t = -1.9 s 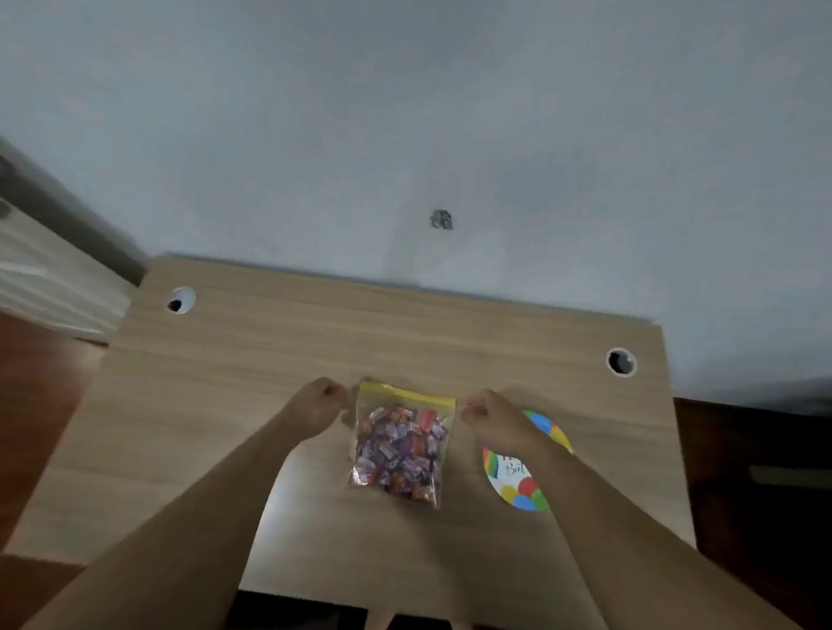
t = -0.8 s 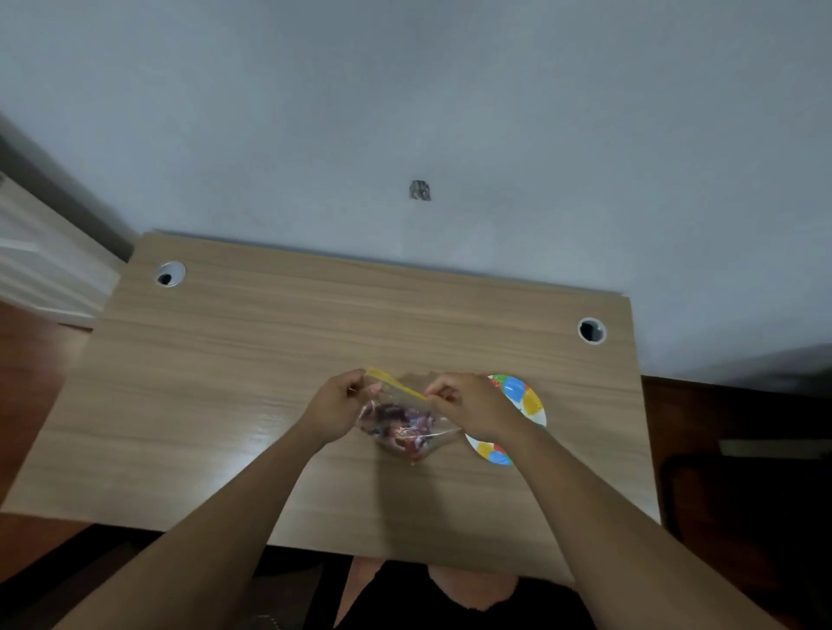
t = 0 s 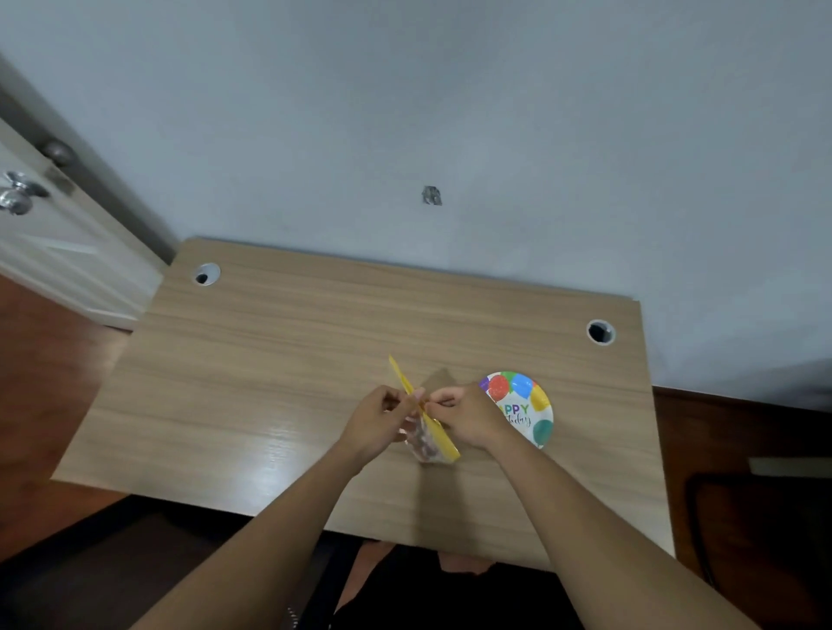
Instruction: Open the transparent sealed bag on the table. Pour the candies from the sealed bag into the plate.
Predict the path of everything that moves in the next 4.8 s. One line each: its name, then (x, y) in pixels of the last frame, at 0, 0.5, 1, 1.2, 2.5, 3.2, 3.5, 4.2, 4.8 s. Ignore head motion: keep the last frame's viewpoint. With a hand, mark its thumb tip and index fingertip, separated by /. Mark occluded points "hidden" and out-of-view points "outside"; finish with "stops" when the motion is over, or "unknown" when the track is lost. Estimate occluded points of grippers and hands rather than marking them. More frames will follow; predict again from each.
clear zip bag with yellow seal: (426, 418) (431, 413) (433, 403) (431, 398) (435, 387) (511, 397) (533, 410) (529, 460) (524, 465)
left hand: (420, 392)/(411, 407) (415, 401)/(420, 407) (418, 391)/(427, 398) (415, 386)/(423, 392) (373, 397)/(378, 396) (492, 407)/(504, 407) (514, 415)/(526, 412) (518, 435)/(515, 418) (522, 439)/(527, 436)
right hand: (428, 407)/(425, 411) (437, 399)/(433, 401) (444, 388)/(440, 389) (444, 383)/(440, 384) (476, 364)/(473, 367) (547, 338)/(523, 353) (593, 367)/(539, 393) (549, 438)/(538, 452) (543, 448)/(529, 462)

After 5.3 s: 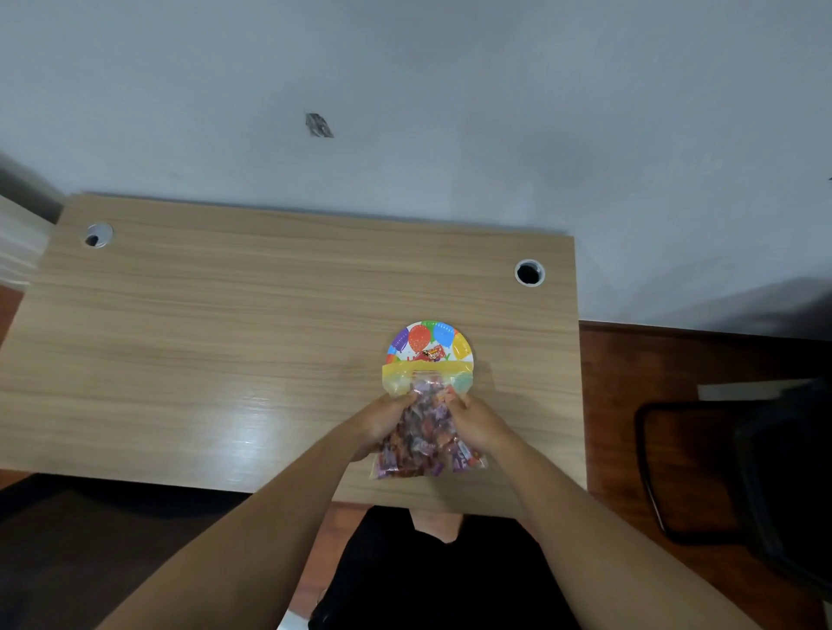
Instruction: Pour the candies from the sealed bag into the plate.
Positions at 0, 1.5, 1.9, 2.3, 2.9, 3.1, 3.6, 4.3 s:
left hand: (418, 390)/(427, 397) (425, 393)/(425, 415) (425, 410)/(422, 424) (427, 414)/(424, 422) (424, 405)/(423, 412) (421, 400)/(419, 407) stops
right hand: (450, 394)/(446, 392) (456, 402)/(451, 419) (464, 409)/(461, 423) (468, 410)/(469, 425) (467, 401)/(468, 415) (462, 396)/(458, 405) (457, 393)/(458, 399) (454, 399)/(463, 404)

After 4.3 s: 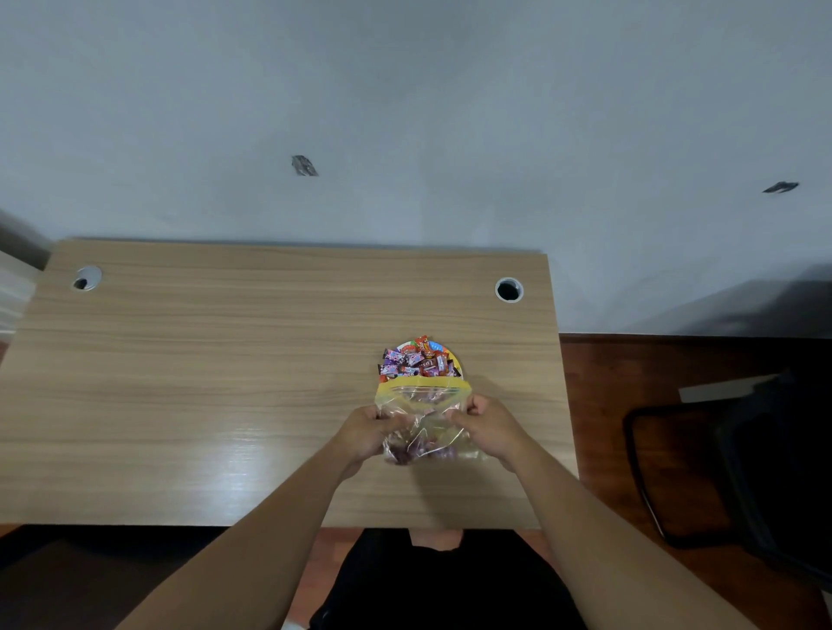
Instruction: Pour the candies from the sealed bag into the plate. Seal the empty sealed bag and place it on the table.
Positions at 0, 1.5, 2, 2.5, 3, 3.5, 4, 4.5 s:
clear zip bag with yellow seal: (425, 420) (417, 407) (378, 382) (335, 372) (305, 394) (279, 376) (285, 397) (285, 388)
left hand: (415, 420)/(409, 423) (388, 382)/(401, 391) (332, 358)/(341, 366) (287, 358)/(296, 366) (280, 361)/(282, 353) (269, 369)/(265, 376) (250, 361)/(249, 372) (253, 360)/(251, 370)
right hand: (447, 414)/(456, 418) (443, 401)/(440, 409) (414, 391)/(411, 393) (368, 386)/(391, 360) (298, 372)/(308, 356) (265, 375)/(278, 372) (260, 371)/(289, 369) (286, 373)/(303, 369)

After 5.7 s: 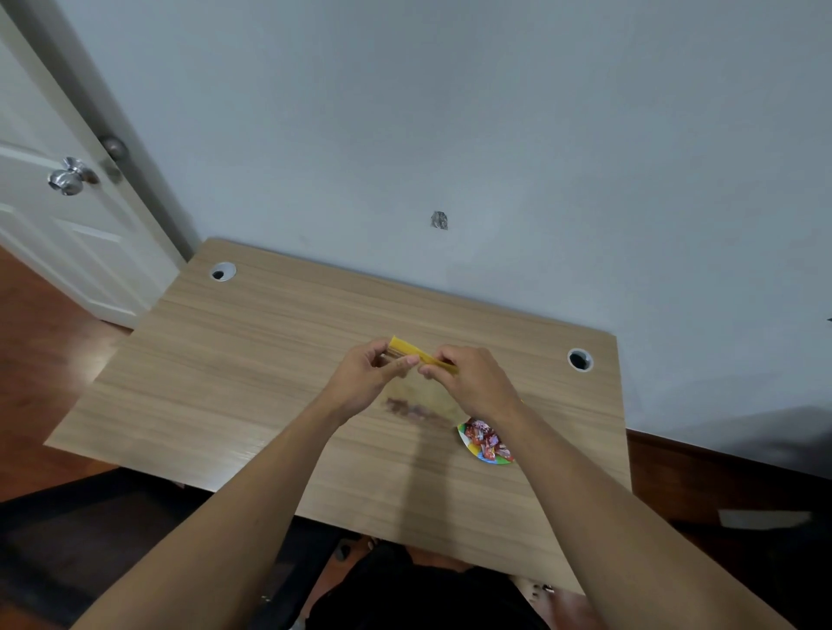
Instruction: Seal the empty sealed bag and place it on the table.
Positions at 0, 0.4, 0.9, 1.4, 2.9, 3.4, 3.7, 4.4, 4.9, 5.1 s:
clear zip bag with yellow seal: (420, 384) (416, 381) (413, 375) (409, 372) (399, 368) (401, 373) (399, 376) (396, 378) (397, 394) (395, 388)
left hand: (414, 361)/(410, 362) (406, 357)/(398, 364) (395, 348)/(389, 357) (384, 341)/(382, 347) (360, 338)/(362, 338) (366, 343)/(369, 344) (370, 343)/(372, 344) (371, 350)/(371, 353) (352, 359)/(362, 363) (354, 345)/(361, 344)
right hand: (422, 365)/(433, 374) (420, 365)/(434, 377) (421, 364)/(435, 373) (419, 362)/(440, 370) (431, 354)/(432, 357) (425, 360)/(431, 364) (416, 363)/(427, 368) (404, 361)/(412, 364) (439, 383)/(443, 388) (441, 377)/(439, 374)

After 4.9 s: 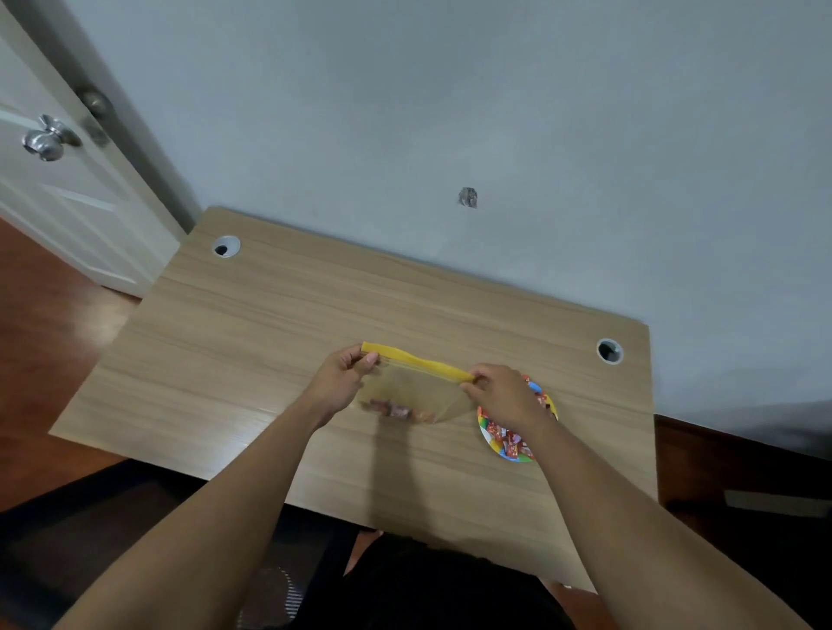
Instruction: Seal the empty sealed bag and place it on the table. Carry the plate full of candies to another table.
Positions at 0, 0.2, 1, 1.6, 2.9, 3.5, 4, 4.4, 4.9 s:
clear zip bag with yellow seal: (416, 386) (413, 379) (409, 358) (409, 358) (409, 358) (409, 358) (409, 358) (409, 358) hidden
colorful birthday paper plate: (517, 421) (517, 421) (517, 421) (517, 420) (529, 436) (612, 487) outside outside outside
left hand: (373, 358)/(384, 363) (374, 342)/(382, 340) (448, 363)/(448, 357) (496, 402)/(502, 394) (496, 415)/(494, 417) (581, 447)/(585, 452) (722, 617)/(721, 621) outside outside
right hand: (466, 386)/(470, 390) (468, 378)/(465, 373) (568, 421)/(562, 423) (547, 452)/(552, 452) (576, 457)/(575, 459) (667, 527)/(671, 537) outside outside outside

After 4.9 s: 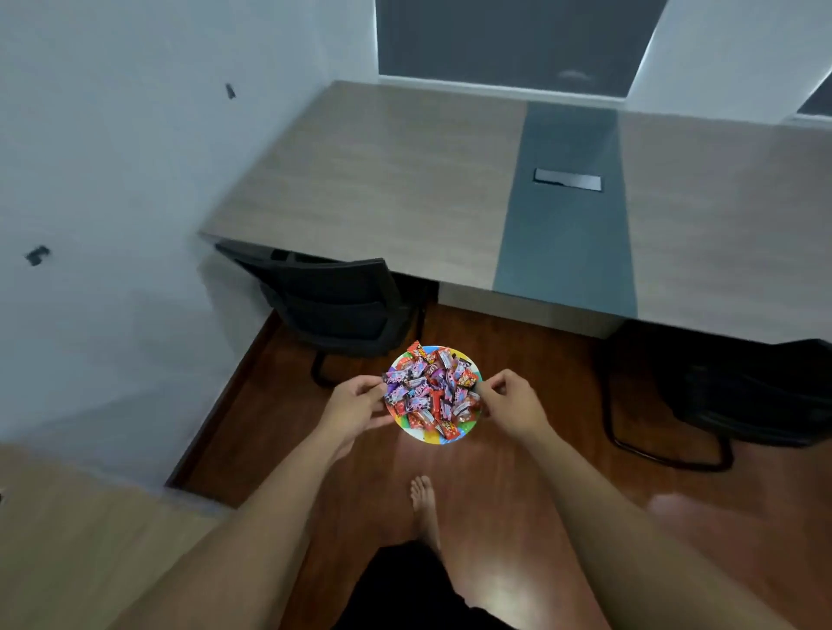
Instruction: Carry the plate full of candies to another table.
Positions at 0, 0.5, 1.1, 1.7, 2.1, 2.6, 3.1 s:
colorful birthday paper plate: (434, 395) (523, 301) (585, 233) (596, 192) (588, 168) (582, 160) (572, 171)
left hand: (384, 386)/(390, 386) (482, 288)/(485, 292) (548, 222)/(549, 228) (562, 182)/(566, 184) (557, 160)/(559, 163) (553, 154)/(556, 157) (547, 165)/(548, 169)
right hand: (475, 384)/(483, 395) (562, 298)/(568, 310) (622, 232)/(625, 243) (627, 194)/(629, 202) (618, 171)/(619, 178) (608, 162)/(607, 169) (596, 174)/(594, 180)

